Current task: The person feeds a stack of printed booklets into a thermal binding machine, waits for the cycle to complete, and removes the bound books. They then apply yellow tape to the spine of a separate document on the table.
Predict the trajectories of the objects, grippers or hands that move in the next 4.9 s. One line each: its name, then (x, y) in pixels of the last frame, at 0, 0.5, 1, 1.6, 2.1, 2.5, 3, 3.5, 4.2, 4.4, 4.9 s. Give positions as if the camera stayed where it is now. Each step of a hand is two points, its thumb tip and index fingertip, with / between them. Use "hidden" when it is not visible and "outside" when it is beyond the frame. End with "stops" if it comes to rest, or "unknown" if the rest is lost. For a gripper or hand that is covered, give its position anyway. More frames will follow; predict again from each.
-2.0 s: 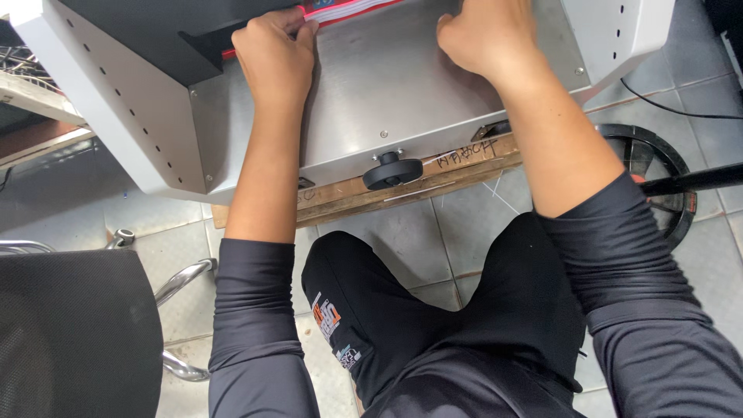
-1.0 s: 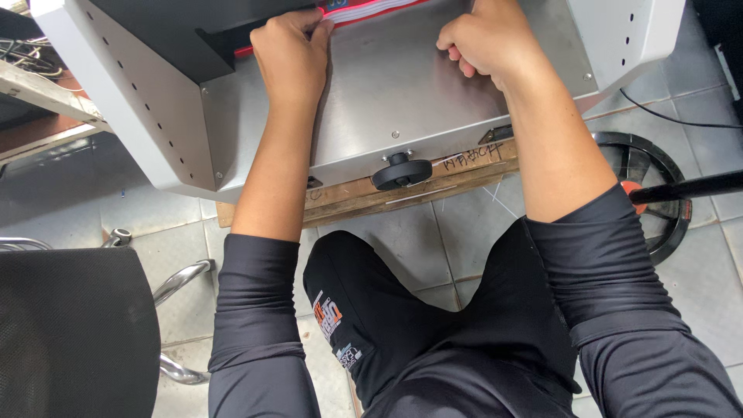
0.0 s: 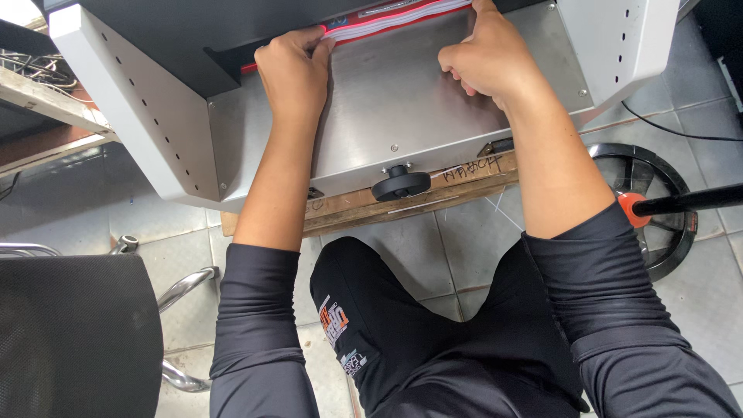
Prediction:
stack of red-covered booklets: (397, 16) (400, 16) (399, 21) (375, 28) (364, 31) (354, 37) (345, 39) hidden hidden hidden (357, 29)
left hand: (329, 38)/(318, 29) (332, 41)/(322, 32) (336, 42)/(325, 35) (334, 39)/(321, 35) (332, 38)/(321, 33) (332, 41)/(323, 35) (327, 38)/(317, 34) (319, 50)/(305, 48) (283, 199)/(195, 186) (279, 194)/(195, 185) (279, 194)/(202, 187)
right hand: (454, 67)/outside (451, 63)/outside (451, 63)/(469, 11) (455, 56)/(460, 61) (448, 55)/(448, 37) (450, 58)/(456, 59) (450, 51)/(448, 63) (476, 33)/(483, 65) (512, 150)/(598, 95) (512, 147)/(597, 95) (510, 142)/(590, 98)

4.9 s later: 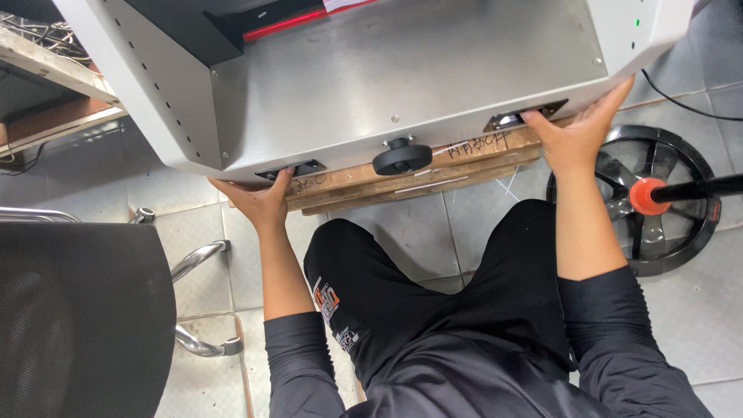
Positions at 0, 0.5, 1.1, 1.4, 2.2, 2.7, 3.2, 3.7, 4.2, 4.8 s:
stack of red-covered booklets: (346, 3) (346, 3) (346, 3) (346, 3) (346, 3) (343, 8) (340, 11) outside outside (346, 32)
left hand: (290, 167)/(216, 159) (290, 172)/(218, 164) (293, 180)/(212, 172) (289, 180)/(212, 176) (260, 181)/(208, 169) (317, 79)/(307, 79) (334, 9)/(317, 14) (331, 8)/(321, 13) (328, 8)/(319, 15) (283, 128)/(261, 119)
right hand: (528, 117)/(619, 68) (532, 123)/(624, 78) (533, 122)/(626, 77) (530, 123)/(617, 82) (610, 63)/(605, 49) unknown

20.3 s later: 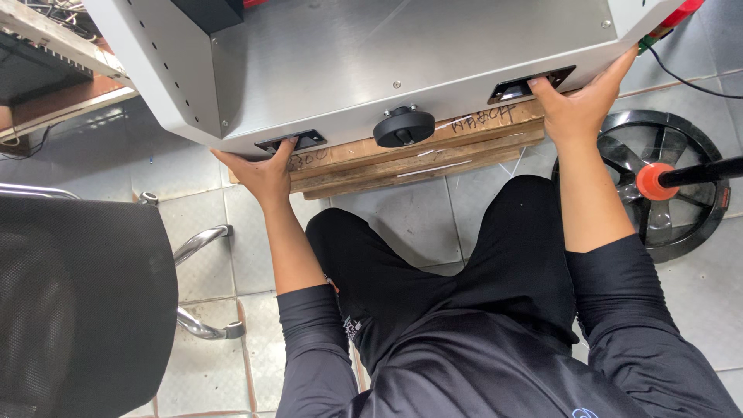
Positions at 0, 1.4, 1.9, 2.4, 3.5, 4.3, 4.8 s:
bunch of white paper strips: hidden hidden hidden (417, 10) (439, 14) (496, 91) hidden
left hand: (293, 136)/(214, 129) (252, 137)/(210, 127) (253, 138)/(219, 125) (253, 139)/(217, 127) (251, 137)/(212, 127) (248, 143)/(208, 139) (242, 153)/(200, 145)

